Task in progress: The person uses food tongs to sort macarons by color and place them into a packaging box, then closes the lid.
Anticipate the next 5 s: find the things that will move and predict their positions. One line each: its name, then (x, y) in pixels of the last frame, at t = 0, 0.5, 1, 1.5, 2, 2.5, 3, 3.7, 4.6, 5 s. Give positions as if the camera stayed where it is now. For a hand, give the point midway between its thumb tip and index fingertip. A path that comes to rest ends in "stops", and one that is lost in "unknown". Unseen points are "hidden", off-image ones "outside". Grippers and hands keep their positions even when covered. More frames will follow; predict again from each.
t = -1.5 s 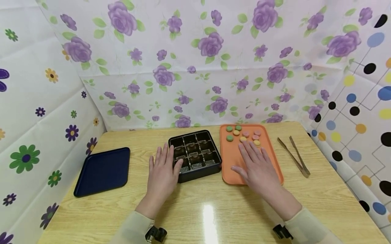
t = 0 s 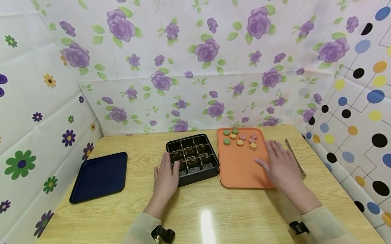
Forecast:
metal food tongs: (294, 159) (294, 159) (294, 159) (294, 159) (294, 159) (282, 158) (283, 158) (283, 157) (282, 154) (278, 151)
right hand: (257, 150) (267, 150) (278, 151) (287, 153) (291, 157) (289, 158) (289, 159) (292, 160) (295, 157) (289, 155)

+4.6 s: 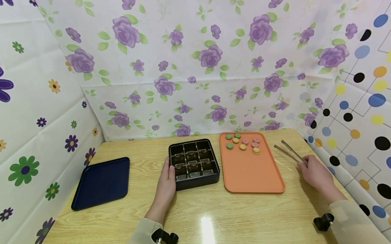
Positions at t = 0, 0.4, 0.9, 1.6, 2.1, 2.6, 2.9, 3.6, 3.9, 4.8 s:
metal food tongs: (294, 156) (291, 154) (282, 155) (276, 157) (275, 156) (273, 156) (272, 157) stops
right hand: (298, 160) (293, 158) (284, 160) (279, 163) (278, 162) (275, 161) (275, 161) stops

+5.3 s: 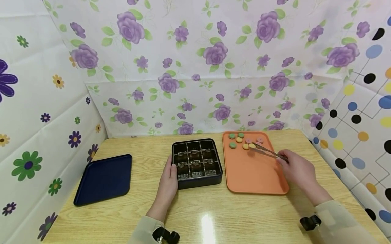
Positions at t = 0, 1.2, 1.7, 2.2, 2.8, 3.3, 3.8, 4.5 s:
metal food tongs: (269, 152) (241, 157) (233, 163) (229, 167) (230, 168) (239, 157) (246, 153) (260, 151)
yellow macaron: (252, 146) (222, 153) (214, 161) (210, 167) (210, 175) stops
right hand: (272, 156) (246, 160) (239, 165) (234, 168) (235, 169) (243, 160) (250, 156) (263, 155)

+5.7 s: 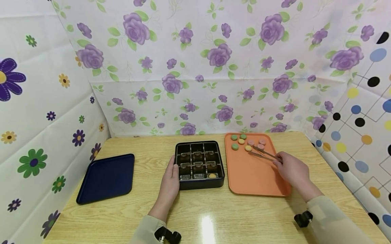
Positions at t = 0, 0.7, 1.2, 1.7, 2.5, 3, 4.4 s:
metal food tongs: (266, 155) (263, 153) (262, 153) (262, 153) (257, 151) (250, 150) (230, 157)
yellow macaron: (248, 148) (248, 148) (247, 148) (247, 148) (241, 146) (233, 145) (213, 154)
right hand: (270, 160) (266, 158) (265, 158) (265, 157) (260, 155) (253, 152) (235, 159)

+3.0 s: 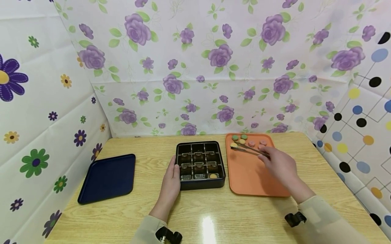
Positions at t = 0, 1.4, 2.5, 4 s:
metal food tongs: (250, 150) (231, 157) (232, 157) (256, 145)
yellow macaron: (234, 145) (214, 154) (213, 163) (213, 163)
right hand: (254, 152) (236, 159) (236, 159) (260, 151)

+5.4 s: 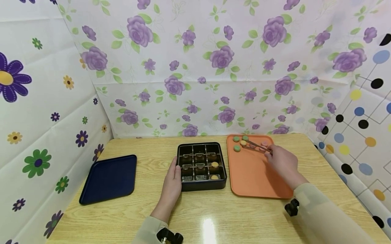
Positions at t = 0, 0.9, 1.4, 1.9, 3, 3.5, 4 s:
metal food tongs: (257, 147) (256, 148) (256, 148) (255, 146) (232, 147) (229, 149) (228, 150)
yellow macaron: (243, 142) (242, 143) (242, 144) (242, 141) (217, 144) (213, 146) (213, 153)
right hand: (262, 152) (258, 151) (257, 150) (259, 151) (238, 151) (234, 152) (232, 152)

